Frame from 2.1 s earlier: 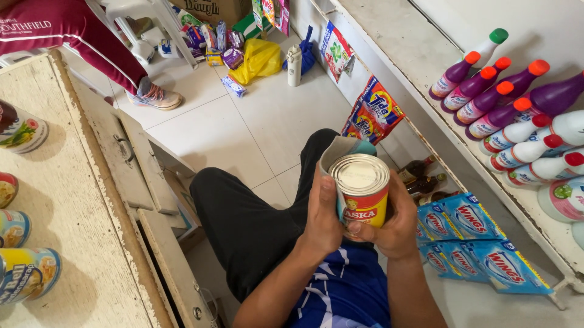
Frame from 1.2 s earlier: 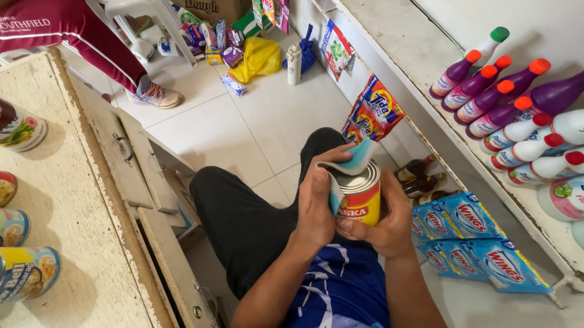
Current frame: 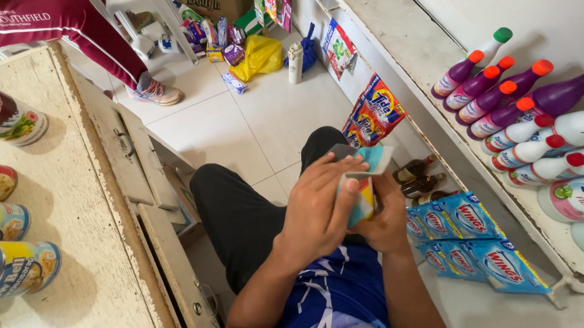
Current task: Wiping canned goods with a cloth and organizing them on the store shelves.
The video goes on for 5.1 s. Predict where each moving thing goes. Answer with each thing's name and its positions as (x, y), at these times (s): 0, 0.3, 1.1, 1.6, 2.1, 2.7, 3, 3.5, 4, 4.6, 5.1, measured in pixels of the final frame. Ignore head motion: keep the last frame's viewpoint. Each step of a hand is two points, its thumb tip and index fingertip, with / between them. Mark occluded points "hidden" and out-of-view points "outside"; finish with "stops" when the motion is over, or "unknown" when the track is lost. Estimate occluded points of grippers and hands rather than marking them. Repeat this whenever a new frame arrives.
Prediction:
left hand: (355, 180)/(369, 171) (337, 170)/(356, 165) (333, 180)/(355, 181) (332, 173)/(354, 170) (334, 169)/(353, 167) (332, 168)/(353, 164) (335, 169)/(355, 165) (335, 169)/(355, 165) (330, 173)/(351, 170) (343, 177)/(357, 168) (339, 173)/(357, 162)
right hand: (326, 221)/(350, 174) (332, 226)/(353, 182) (333, 233)/(354, 184) (334, 225)/(353, 176) (336, 228)/(353, 183) (333, 225)/(350, 183) (335, 226)/(352, 184) (338, 226)/(353, 180) (338, 229)/(357, 179) (334, 220)/(355, 177) (334, 223)/(356, 177)

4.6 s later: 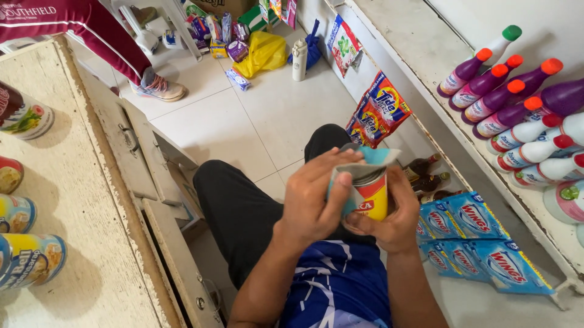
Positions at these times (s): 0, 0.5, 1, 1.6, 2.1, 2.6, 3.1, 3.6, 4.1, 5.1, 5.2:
red and yellow Alaska milk can: (369, 198) (368, 197) (363, 194) (365, 196) (369, 175) (312, 78) outside (246, 26) (274, 45) (278, 73) (267, 73)
blue and grey cloth: (360, 165) (362, 164) (341, 169) (351, 168) (332, 150) (262, 25) outside (230, 20) (232, 21) (231, 28) (231, 30)
left hand: (348, 175)/(362, 166) (345, 170)/(363, 159) (320, 164)/(346, 160) (335, 164)/(354, 159) (313, 155)/(350, 133) (266, 43)/(297, 33) (220, 6)/outside (225, 35)/(244, 51) (207, 10)/(247, 10) (225, 24)/(244, 16) (215, 20)/(253, 23)
right hand: (338, 218)/(360, 175) (337, 221)/(360, 175) (345, 216)/(367, 176) (344, 218)/(365, 178) (352, 201)/(377, 157) (293, 111)/(325, 56) (249, 18)/outside (232, 47)/(253, 10) (269, 59)/(281, 38) (270, 91)/(284, 65) (266, 87)/(271, 64)

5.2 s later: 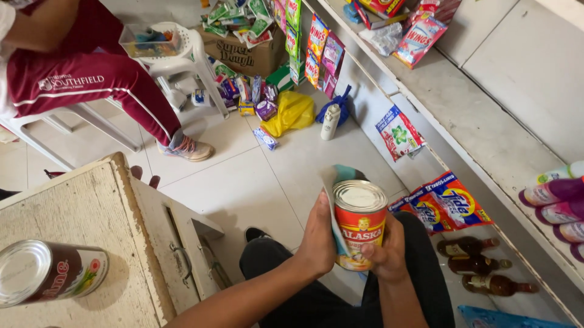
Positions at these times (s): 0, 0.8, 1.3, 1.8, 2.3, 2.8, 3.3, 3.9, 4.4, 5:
red and yellow Alaska milk can: (360, 224) (366, 226) (356, 221) (357, 221) (365, 222) (378, 223) (374, 223) (392, 207) (373, 202) (384, 202)
blue and grey cloth: (334, 199) (340, 204) (330, 196) (330, 195) (337, 205) (357, 211) (354, 238) (369, 224) (359, 223) (372, 233)
left hand: (323, 198)/(351, 182) (328, 198)/(360, 198) (312, 188)/(348, 183) (313, 184)/(353, 182) (325, 187)/(356, 189) (348, 192)/(351, 173) (338, 203)/(359, 180) (380, 231)/(359, 182) (358, 201)/(357, 181) (371, 226)/(353, 176)
right hand: (364, 249)/(358, 208) (372, 245)/(382, 196) (354, 248)/(368, 205) (360, 245)/(373, 201) (373, 235)/(375, 206) (389, 238)/(389, 204) (375, 245)/(393, 208) (401, 228)/(404, 195) (385, 223)/(380, 192) (392, 217)/(395, 189)

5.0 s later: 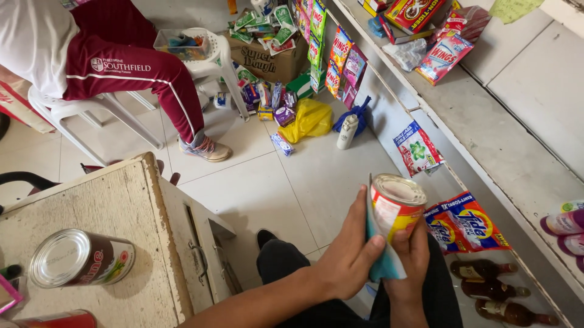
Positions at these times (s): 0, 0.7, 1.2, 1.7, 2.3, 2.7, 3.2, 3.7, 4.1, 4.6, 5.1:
red and yellow Alaska milk can: (394, 214) (401, 233) (382, 234) (376, 236) (374, 227) (378, 229) (378, 222) (382, 231) (385, 232) (385, 232) (394, 225)
blue and grey cloth: (381, 244) (389, 258) (371, 255) (358, 254) (347, 239) (372, 239) (366, 229) (367, 229) (368, 235) (368, 236) (379, 223)
left hand: (381, 236)/(365, 186) (387, 242)/(390, 201) (350, 208)/(378, 199) (343, 197)/(374, 204) (341, 192)/(358, 209) (361, 212)/(377, 197) (362, 211)/(370, 193) (357, 202)/(371, 201) (360, 203)/(372, 209) (361, 202)/(372, 214) (370, 210)/(378, 188)
right hand: (402, 230)/(406, 202) (411, 259)/(420, 216) (396, 256)/(398, 213) (383, 256)/(390, 217) (357, 254)/(382, 215) (391, 247)/(389, 216) (369, 247)/(387, 213) (385, 247)/(389, 213) (373, 254)/(389, 213) (377, 250)/(389, 216) (387, 241)/(402, 211)

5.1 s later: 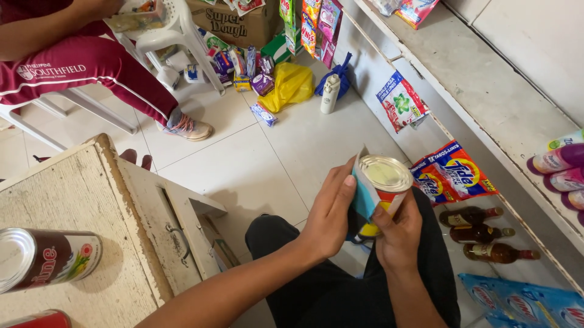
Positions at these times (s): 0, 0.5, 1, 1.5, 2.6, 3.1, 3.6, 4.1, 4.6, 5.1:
blue and grey cloth: (363, 193) (374, 204) (377, 203) (373, 208) (372, 211) (371, 211) (371, 211) (374, 211) (370, 211) (373, 215)
left hand: (351, 180)/(360, 155) (365, 195)/(362, 159) (366, 204)/(360, 162) (366, 197)/(359, 156) (365, 194)/(363, 159) (362, 191)/(364, 159) (364, 190)/(365, 160) (366, 190)/(366, 161) (360, 188)/(365, 161) (365, 192)/(366, 161)
right hand: (374, 210)/(389, 176) (387, 213)/(404, 175) (389, 211)/(401, 179) (395, 212)/(404, 176) (397, 213)/(393, 177) (393, 211)/(394, 174) (393, 210)/(391, 178) (394, 210)/(393, 176) (391, 210)/(390, 181) (395, 213)/(396, 177)

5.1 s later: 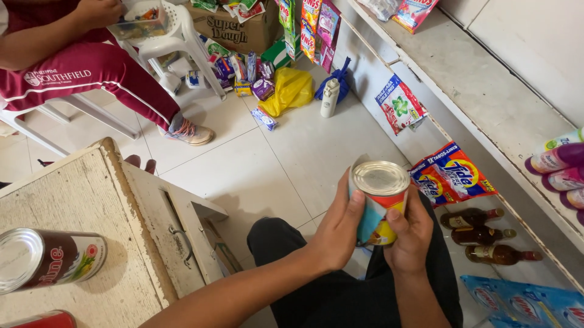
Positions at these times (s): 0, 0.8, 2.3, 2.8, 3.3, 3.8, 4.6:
red and yellow Alaska milk can: (379, 200) (378, 200) (366, 207) (381, 198) (375, 200) stops
blue and grey cloth: (369, 214) (369, 214) (347, 181) (366, 203) (359, 201) stops
left hand: (360, 192)/(361, 162) (361, 195)/(358, 162) (331, 178)/(353, 154) (362, 190)/(359, 153) (348, 185)/(355, 152) (348, 185)/(359, 157) (351, 190)/(356, 160)
right hand: (391, 212)/(392, 178) (391, 211)/(391, 176) (376, 218)/(374, 188) (390, 211)/(398, 178) (380, 214)/(387, 183) (382, 214)/(390, 179) (382, 218)/(387, 185)

